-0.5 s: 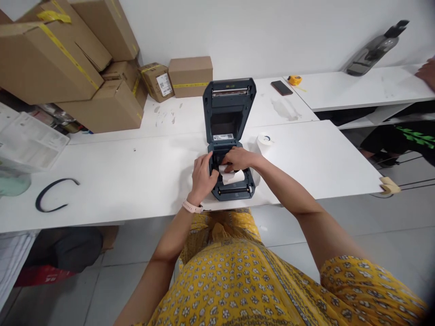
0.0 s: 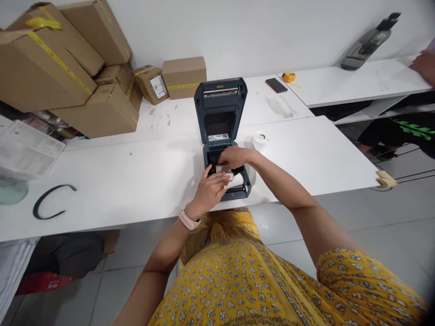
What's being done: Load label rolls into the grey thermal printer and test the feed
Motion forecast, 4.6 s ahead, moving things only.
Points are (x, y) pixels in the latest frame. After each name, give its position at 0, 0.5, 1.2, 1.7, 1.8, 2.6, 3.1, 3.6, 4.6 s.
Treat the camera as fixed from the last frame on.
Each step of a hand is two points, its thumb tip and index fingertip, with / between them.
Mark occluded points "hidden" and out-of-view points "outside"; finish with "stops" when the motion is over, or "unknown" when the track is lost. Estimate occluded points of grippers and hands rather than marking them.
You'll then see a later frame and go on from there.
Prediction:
grey thermal printer: (222, 142) (222, 142) (222, 142) (222, 140) (223, 141) (226, 166) stops
left hand: (226, 185)/(233, 183) (226, 191)/(236, 188) (229, 195)/(237, 190) (237, 207)/(241, 207) (237, 208)/(242, 207) (220, 184)/(204, 169) (223, 184)/(209, 169) (229, 202)/(227, 218) (198, 190)/(204, 191)
right hand: (224, 170)/(225, 170) (223, 171)/(219, 169) (223, 172)/(221, 167) (220, 142)/(217, 130) (224, 149)/(221, 133) (241, 184)/(248, 165) (241, 185)/(247, 167) (247, 190)/(240, 173) (233, 187)/(228, 177)

